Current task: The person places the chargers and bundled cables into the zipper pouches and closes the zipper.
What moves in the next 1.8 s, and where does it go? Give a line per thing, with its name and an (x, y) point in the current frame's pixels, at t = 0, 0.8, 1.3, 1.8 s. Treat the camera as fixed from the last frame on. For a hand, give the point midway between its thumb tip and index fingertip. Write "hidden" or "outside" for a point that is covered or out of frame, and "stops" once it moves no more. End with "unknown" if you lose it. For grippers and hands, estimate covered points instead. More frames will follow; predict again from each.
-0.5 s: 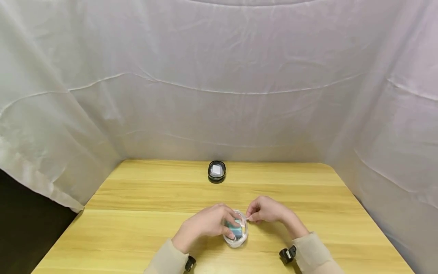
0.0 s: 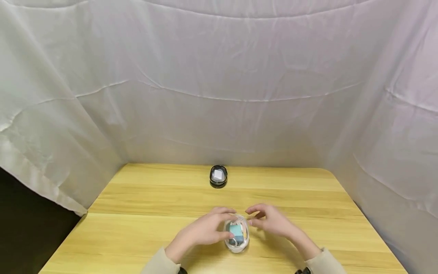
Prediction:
clear zipper pouch with white trim and teal charger: (237, 234) (236, 231) (237, 216) (240, 197)
left hand: (238, 228) (233, 231) (235, 216) (239, 196)
right hand: (248, 218) (243, 230) (245, 215) (248, 195)

